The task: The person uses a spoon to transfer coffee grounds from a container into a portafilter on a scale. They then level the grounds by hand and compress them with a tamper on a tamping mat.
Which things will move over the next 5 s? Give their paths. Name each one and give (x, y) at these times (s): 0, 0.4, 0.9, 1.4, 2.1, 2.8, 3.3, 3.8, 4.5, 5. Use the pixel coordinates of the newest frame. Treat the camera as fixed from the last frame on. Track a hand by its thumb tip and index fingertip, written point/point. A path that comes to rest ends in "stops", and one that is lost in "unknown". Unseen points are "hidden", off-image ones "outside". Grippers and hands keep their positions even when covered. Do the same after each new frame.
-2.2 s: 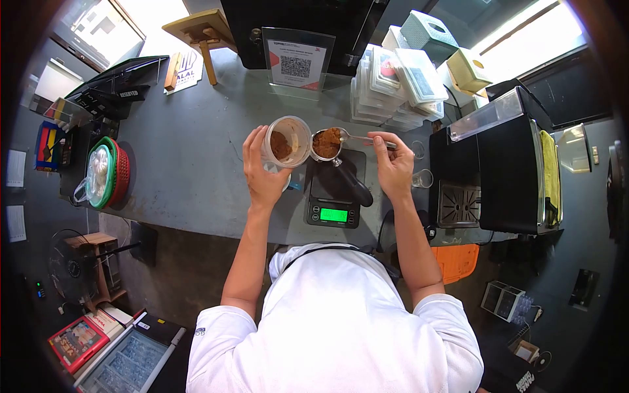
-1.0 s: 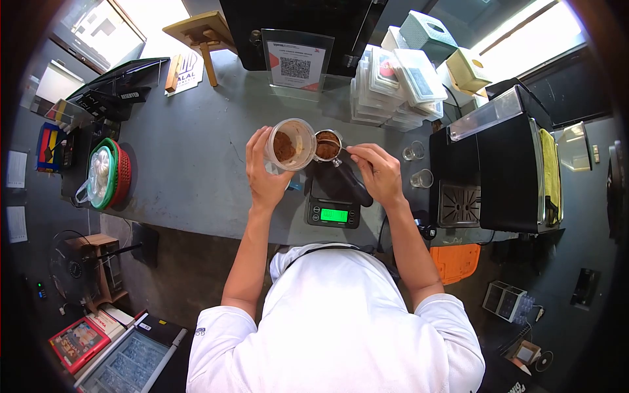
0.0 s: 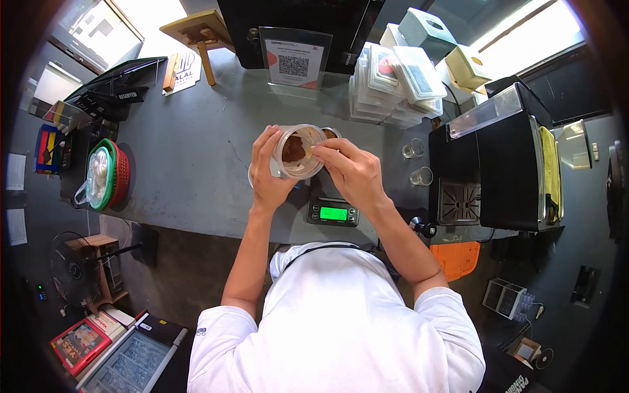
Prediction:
clear plastic coffee container: (300, 151) (303, 151) (300, 149) (282, 140) (285, 141) (306, 149) (303, 149) (312, 151) (309, 149) (304, 148)
metal spoon: (309, 152) (315, 151) (332, 142) (360, 136) (350, 136) (311, 152) (327, 142) (316, 154) (332, 143) (329, 143)
left hand: (307, 164)/(282, 131) (308, 164)/(284, 131) (305, 163)/(282, 130) (289, 156)/(260, 126) (293, 157)/(264, 126) (312, 163)/(285, 129) (309, 163)/(282, 129) (314, 165)/(292, 131) (312, 163)/(290, 129) (309, 163)/(284, 128)
right hand: (322, 160)/(316, 151) (328, 150)/(325, 143) (349, 137)/(343, 135) (375, 135)/(368, 132) (363, 146)/(360, 138) (324, 154)/(321, 148) (347, 138)/(341, 135) (325, 156)/(322, 148) (349, 138)/(343, 136) (346, 138)/(342, 135)

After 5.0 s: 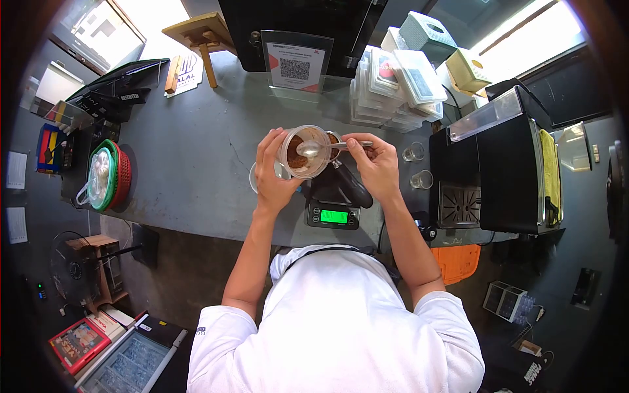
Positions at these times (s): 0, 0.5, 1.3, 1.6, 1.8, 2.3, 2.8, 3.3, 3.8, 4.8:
clear plastic coffee container: (305, 151) (312, 156) (303, 150) (289, 141) (290, 142) (292, 143) (292, 142) (290, 143) (289, 144) (211, 183)
metal spoon: (330, 146) (319, 157) (334, 144) (357, 138) (349, 140) (349, 142) (348, 144) (345, 147) (353, 135) (214, 172)
left hand: (310, 166)/(286, 131) (312, 170)/(294, 135) (307, 166)/(284, 131) (297, 159)/(268, 128) unknown
right hand: (346, 142)/(342, 139) (327, 154)/(325, 149) (354, 139)/(348, 137) (374, 137)/(368, 134) (362, 144)/(360, 138) (358, 150)/(356, 143) (360, 151)/(357, 144) (356, 153)/(354, 146) (368, 145)/(367, 137) (332, 173)/(344, 154)

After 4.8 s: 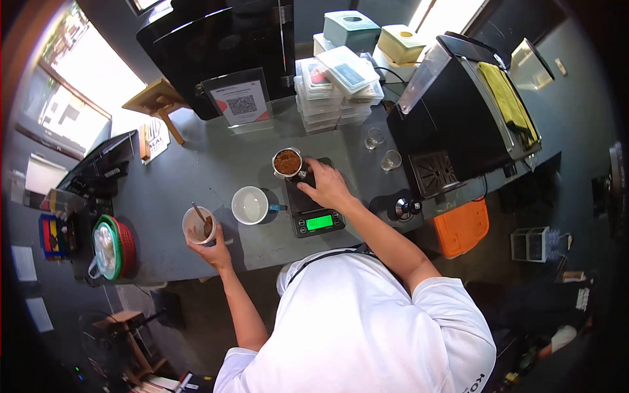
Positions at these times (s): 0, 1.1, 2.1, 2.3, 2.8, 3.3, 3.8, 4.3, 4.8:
portafilter with black handle: (291, 165) (372, 243) (403, 258) (404, 253) (399, 255) (414, 259) (407, 248) (404, 240) (400, 239)
left hand: (218, 224)/(187, 227) (313, 231)/(342, 218) (412, 221)/(431, 239) (417, 215)/(434, 236) (406, 214)/(428, 231) (421, 236)/(434, 244) (414, 219)/(431, 227) (419, 219)/(437, 223) (406, 207)/(431, 200)
right hand: (301, 184)/(307, 163) (379, 263)/(385, 251) (410, 277)/(415, 266) (410, 272)/(415, 262) (407, 275)/(412, 264) (411, 272)/(415, 261) (413, 265)/(416, 256) (413, 256)/(416, 247) (407, 254)/(410, 246)

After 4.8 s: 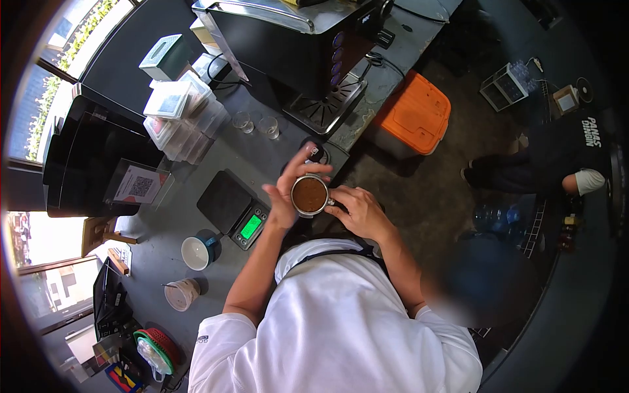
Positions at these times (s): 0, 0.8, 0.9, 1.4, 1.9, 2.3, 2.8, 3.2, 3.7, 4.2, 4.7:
portafilter with black handle: (313, 196) (309, 210) (311, 212) (342, 208) (349, 215) (341, 217) (351, 209) (374, 182) (378, 174) stops
left hand: (250, 187)/(306, 142) (239, 204)/(300, 162) (245, 208)/(304, 165) (293, 225)/(328, 174) (309, 249)/(328, 185) (290, 242)/(320, 185) (312, 230)/(330, 181) (354, 220)/(343, 168) (362, 225)/(343, 178) (368, 208)/(352, 161) (363, 207)/(351, 158)
right hand: (326, 209)/(328, 197) (327, 217)/(328, 206) (329, 218)/(329, 206) (360, 206)/(356, 196) (367, 210)/(360, 202) (358, 213)/(348, 204) (367, 199)/(356, 193) (387, 170)/(374, 167) (390, 162)/(378, 160) stops

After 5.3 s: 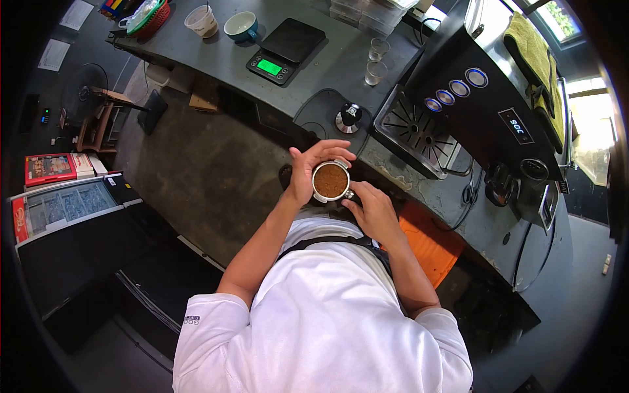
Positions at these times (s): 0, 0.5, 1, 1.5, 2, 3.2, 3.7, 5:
portafilter with black handle: (333, 183) (307, 168) (292, 166) (294, 162) (292, 162) (310, 146) stops
steel tamper with black handle: (349, 118) (349, 118) (349, 118) (349, 118) (349, 118) (349, 118) (349, 118) (334, 115)
left hand: (282, 147)/(346, 145) (251, 127)/(317, 131) (228, 115)/(302, 120) (219, 110)/(298, 103) (223, 119)/(303, 121) (295, 182)/(302, 192) (292, 169)/(292, 188) (291, 166)/(286, 187)
right hand: (345, 203)/(348, 185) (316, 192)/(321, 174) (299, 185)/(304, 169) (300, 182)/(306, 166) (298, 182)/(304, 165) (293, 161)/(306, 153) (293, 153)/(296, 152) (323, 110)/(338, 96)

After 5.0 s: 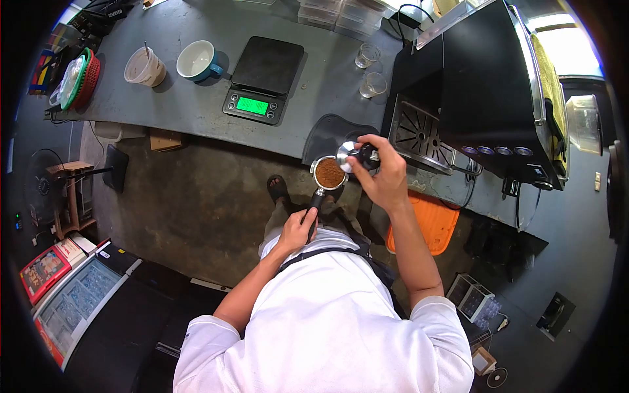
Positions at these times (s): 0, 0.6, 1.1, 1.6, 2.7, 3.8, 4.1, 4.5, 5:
portafilter with black handle: (328, 177) (325, 181) (324, 180) (319, 193) (328, 179) stops
steel tamper with black handle: (358, 156) (333, 172) (329, 173) (319, 170) (329, 171) stops
right hand: (349, 158)/(362, 140) (326, 179)/(334, 160) (326, 180)/(327, 161) (321, 173)/(326, 170) (329, 187)/(333, 166) (328, 184)/(332, 161) (329, 180)/(327, 159) (328, 184)/(331, 163) (329, 178)/(329, 163)

